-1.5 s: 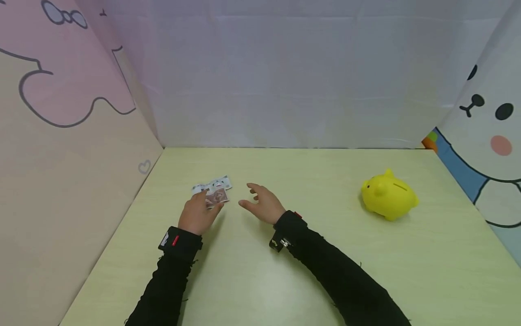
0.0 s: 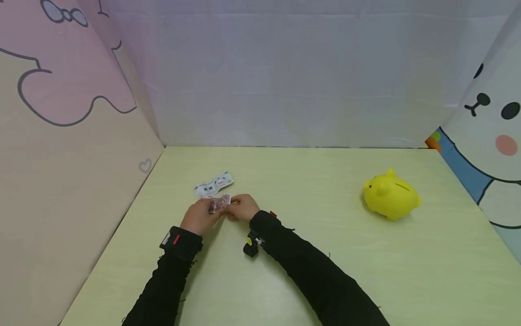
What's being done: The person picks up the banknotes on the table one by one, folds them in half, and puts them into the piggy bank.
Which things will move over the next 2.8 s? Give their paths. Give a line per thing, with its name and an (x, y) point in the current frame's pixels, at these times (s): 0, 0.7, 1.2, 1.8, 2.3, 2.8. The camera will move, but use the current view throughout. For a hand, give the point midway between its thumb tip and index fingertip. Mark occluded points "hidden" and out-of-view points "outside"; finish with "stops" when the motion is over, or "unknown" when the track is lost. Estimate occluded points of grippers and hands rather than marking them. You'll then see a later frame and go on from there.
pinkish-brown banknote: (218, 204) (217, 208) (222, 203) (233, 198) (247, 200) (263, 197)
left hand: (219, 208) (213, 202) (212, 199) (223, 199) (233, 203) (247, 197)
right hand: (225, 205) (227, 206) (230, 202) (244, 196) (261, 199) (281, 201)

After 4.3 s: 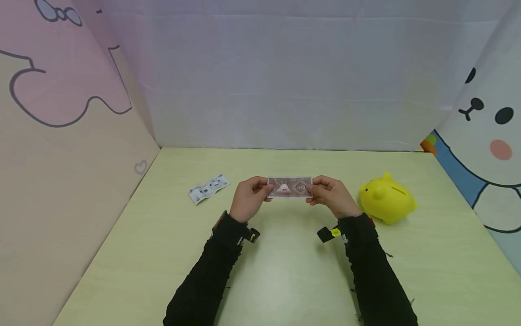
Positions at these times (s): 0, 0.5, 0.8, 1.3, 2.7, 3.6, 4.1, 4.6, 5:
left hand: (272, 186) (269, 185) (269, 184) (267, 184) (273, 182) (286, 188) stops
right hand: (308, 188) (307, 188) (307, 189) (306, 189) (305, 188) (298, 190) stops

